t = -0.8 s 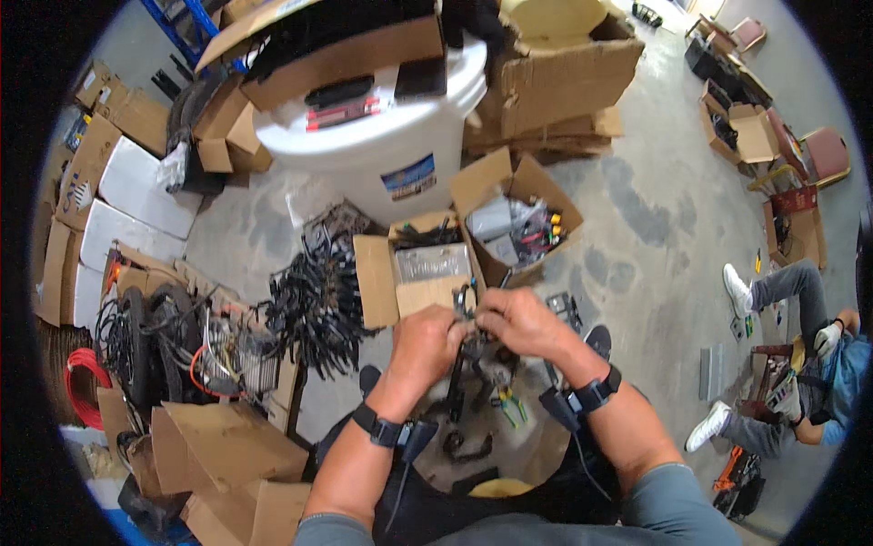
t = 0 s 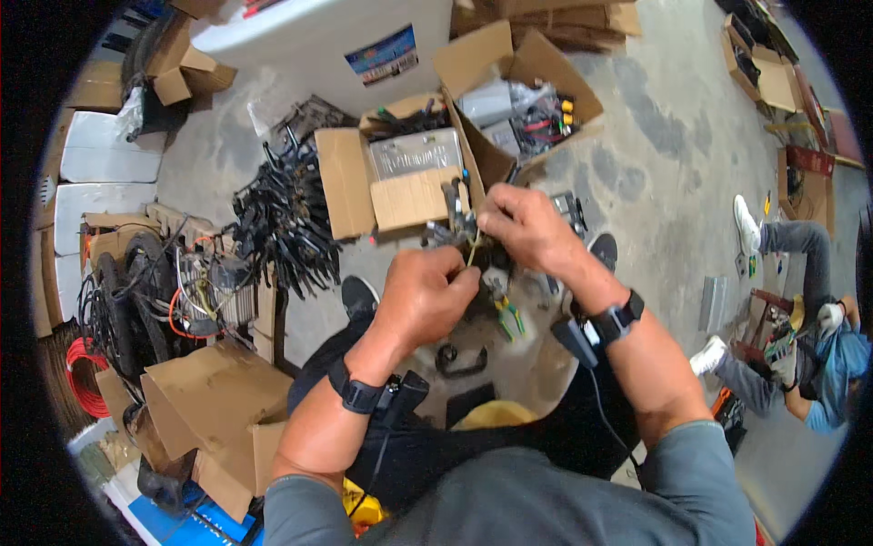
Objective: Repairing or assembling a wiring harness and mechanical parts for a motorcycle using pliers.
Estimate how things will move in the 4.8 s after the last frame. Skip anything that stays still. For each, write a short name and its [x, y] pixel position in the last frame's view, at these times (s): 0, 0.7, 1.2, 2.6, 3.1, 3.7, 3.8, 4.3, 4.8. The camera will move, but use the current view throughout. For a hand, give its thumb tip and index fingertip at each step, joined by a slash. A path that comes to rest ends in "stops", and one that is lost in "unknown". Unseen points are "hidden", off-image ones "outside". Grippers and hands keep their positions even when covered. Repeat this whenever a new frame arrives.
black metal motorcycle part with yellow wire: [475, 257] [465, 255] [469, 249] [477, 248] [479, 250] [482, 251] [481, 251] [463, 243] [446, 242]
left hand: [472, 271]/[451, 280] [454, 257]/[450, 245] [451, 253]/[464, 236] [465, 241]/[470, 229] [456, 231]/[461, 221] [470, 240]/[464, 226] [470, 239]/[460, 224] [445, 226]/[435, 213] [430, 218]/[422, 198]
right hand: [485, 219]/[491, 217] [467, 226]/[474, 224] [465, 222]/[468, 224] [474, 212]/[480, 212] [485, 232]/[491, 231] [485, 220]/[489, 221] [484, 221]/[489, 222] [469, 223]/[475, 221] [451, 208]/[451, 213]

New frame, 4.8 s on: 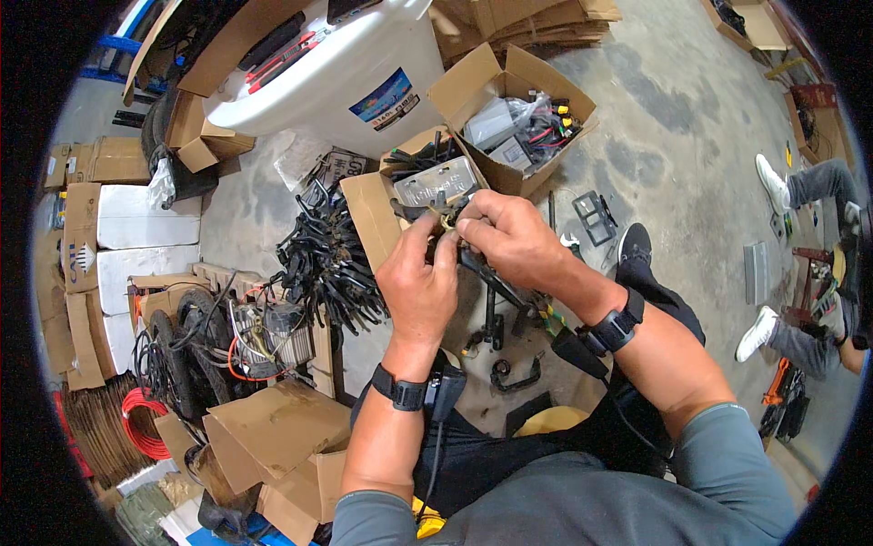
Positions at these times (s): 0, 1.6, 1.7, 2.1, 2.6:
black metal motorcycle part with yellow wire: [468, 255] [449, 254] [447, 251] stops
left hand: [449, 236]/[438, 219] [429, 230]/[419, 217] [430, 230]/[420, 218] [437, 231]/[428, 220] [436, 233]/[430, 219]
right hand: [466, 224]/[469, 228] [482, 242]/[471, 223] [477, 241]/[467, 221] [457, 231]/[454, 210] [453, 221]/[445, 209]

